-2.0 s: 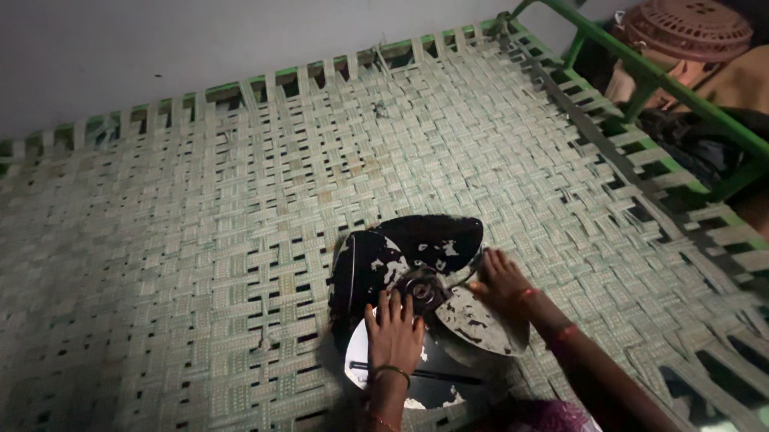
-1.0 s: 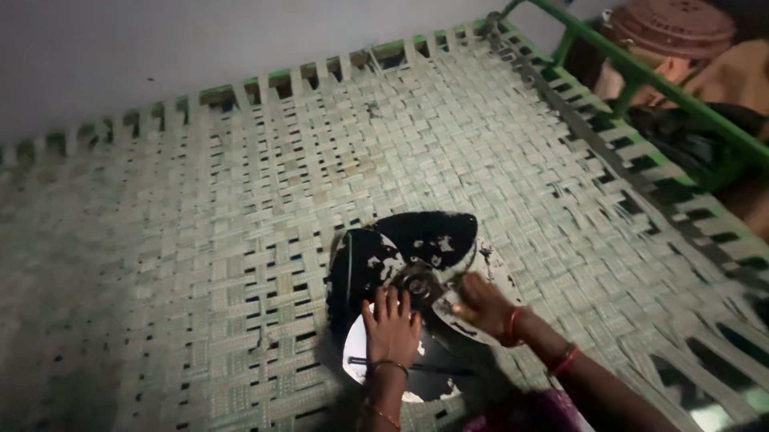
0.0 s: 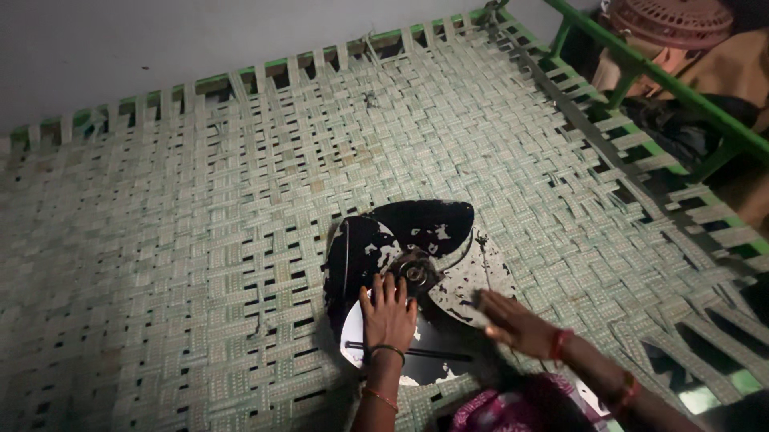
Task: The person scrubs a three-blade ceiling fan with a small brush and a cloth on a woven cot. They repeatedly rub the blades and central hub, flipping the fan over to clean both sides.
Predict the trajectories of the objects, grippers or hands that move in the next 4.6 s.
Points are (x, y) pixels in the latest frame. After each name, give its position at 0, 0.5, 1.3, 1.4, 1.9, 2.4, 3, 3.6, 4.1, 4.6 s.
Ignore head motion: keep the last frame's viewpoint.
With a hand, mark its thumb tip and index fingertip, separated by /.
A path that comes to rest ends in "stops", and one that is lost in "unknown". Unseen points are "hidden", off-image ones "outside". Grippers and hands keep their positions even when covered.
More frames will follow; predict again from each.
small dark scrubbing pad: (482, 300) (462, 312) (484, 275) (488, 294) (479, 251) (470, 300) (490, 317) (445, 295) (454, 326) (484, 270)
left hand: (412, 299)/(399, 277) (414, 301)/(401, 278) (413, 298)/(400, 275) (413, 298)/(399, 276) (415, 297)/(401, 274) (414, 297)/(400, 274) (417, 300)/(403, 277) (416, 298)/(405, 275) (433, 293)/(419, 286) (425, 294)/(419, 293)
right hand: (486, 330)/(475, 292) (471, 344)/(463, 301) (471, 290)/(481, 257) (488, 320)/(483, 288) (465, 271)/(480, 240) (471, 328)/(467, 290) (513, 344)/(493, 308) (458, 313)/(454, 283) (455, 350)/(465, 316) (462, 288)/(487, 259)

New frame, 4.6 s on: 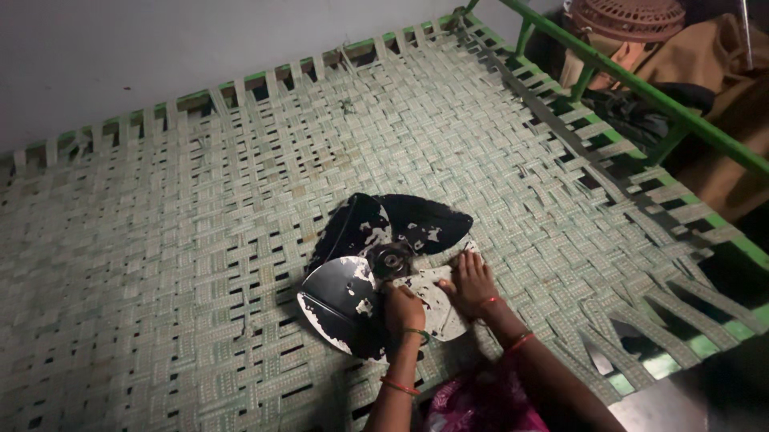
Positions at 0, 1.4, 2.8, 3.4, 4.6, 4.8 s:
small dark scrubbing pad: (460, 263) (460, 304) (405, 272) (419, 275) (416, 320) (412, 323)
left hand: (404, 290)/(398, 290) (406, 289)/(398, 288) (394, 281)/(395, 273) (396, 282)/(396, 277) (406, 279)/(397, 270) (397, 280)/(393, 269)
right hand: (440, 282)/(463, 252) (460, 309)/(455, 297) (407, 308)/(397, 276) (414, 302)/(412, 274) (428, 333)/(416, 310) (420, 324)/(410, 311)

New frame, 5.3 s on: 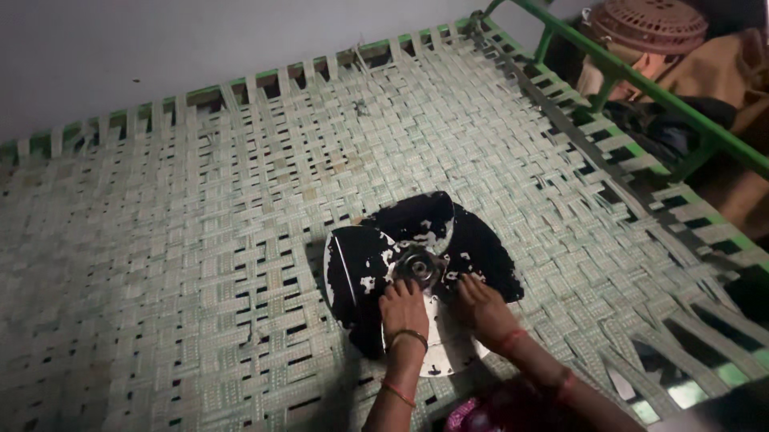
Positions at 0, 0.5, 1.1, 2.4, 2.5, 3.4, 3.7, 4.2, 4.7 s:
black and white fan blade assembly: (418, 268) (419, 267) (419, 261) (416, 262) (416, 261) (416, 260) (411, 264) (411, 282) (409, 277)
small dark scrubbing pad: (461, 290) (479, 293) hidden hidden hidden hidden (480, 248) (447, 290) (430, 311)
left hand: (413, 299)/(408, 287) (429, 300)/(413, 278) (430, 293)/(412, 269) (429, 293)/(412, 269) (428, 294)/(411, 272) (428, 291)/(411, 269) (422, 294)/(408, 272) (405, 302)/(398, 276) (412, 322)/(411, 284)
right hand: (471, 309)/(463, 282) (477, 325)/(484, 287) (459, 245)/(460, 226) (452, 235)/(462, 211) (451, 237)/(463, 212) (454, 222)/(455, 197) (471, 260)/(480, 234) (445, 309)/(447, 280) (429, 330)/(427, 300)

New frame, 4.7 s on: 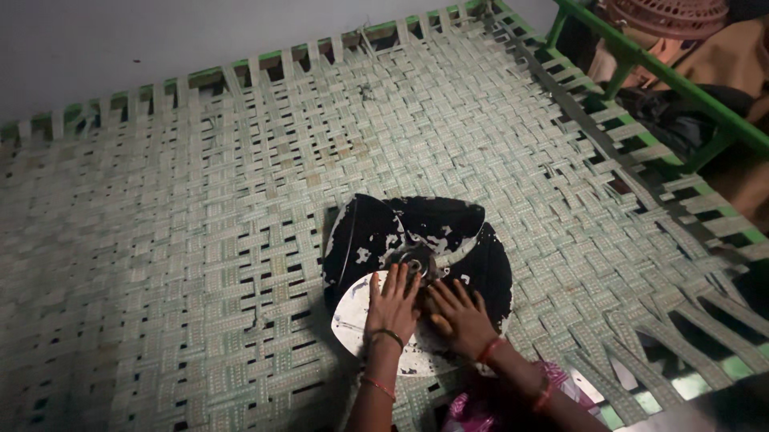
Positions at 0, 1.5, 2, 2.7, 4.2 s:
small dark scrubbing pad: (435, 299) (476, 316) (439, 292) (455, 313) (438, 306)
right hand: (434, 318)/(433, 288) (463, 337)/(480, 302) (438, 314)/(436, 285) (454, 332)/(448, 302) (438, 330)/(436, 296)

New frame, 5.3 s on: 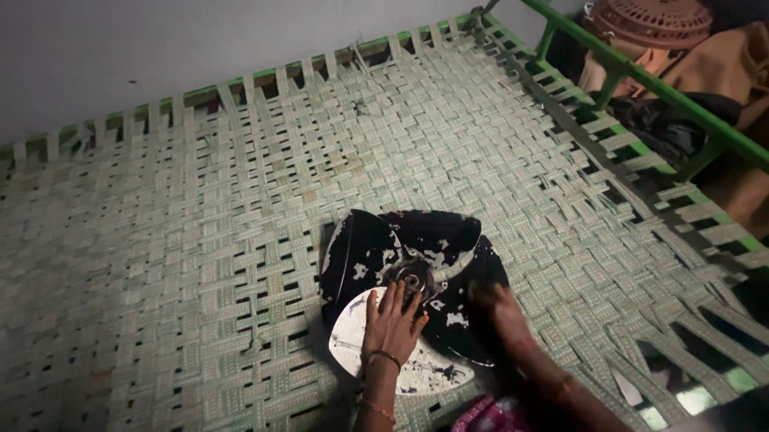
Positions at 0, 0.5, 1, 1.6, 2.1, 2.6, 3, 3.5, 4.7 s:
small dark scrubbing pad: (482, 296) (492, 295) (488, 287) (490, 332) (486, 255) (485, 321) (485, 308) (495, 270) (454, 297)
right hand: (478, 317)/(470, 297) (491, 304)/(485, 292) (488, 296)/(485, 277) (494, 346)/(490, 336) (485, 266)/(482, 260) (488, 337)/(479, 319) (494, 317)/(481, 297) (493, 285)/(485, 275) (455, 311)/(449, 298)

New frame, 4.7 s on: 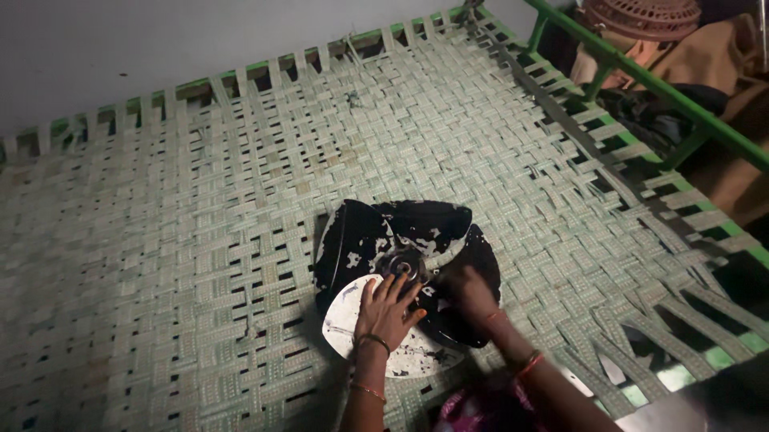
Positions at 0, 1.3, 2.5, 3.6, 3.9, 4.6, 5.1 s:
small dark scrubbing pad: (446, 282) (441, 296) (488, 302) (434, 271) (476, 294) (452, 218) (497, 286)
left hand: (422, 311)/(417, 281) (418, 306)/(414, 282) (439, 301)/(412, 288) (425, 294)/(408, 264) stops
right hand: (446, 296)/(441, 283) (440, 301)/(433, 297) (480, 321)/(475, 302) (437, 293)/(428, 273) (472, 322)/(477, 285) (441, 229)/(450, 200) (490, 312)/(498, 276)

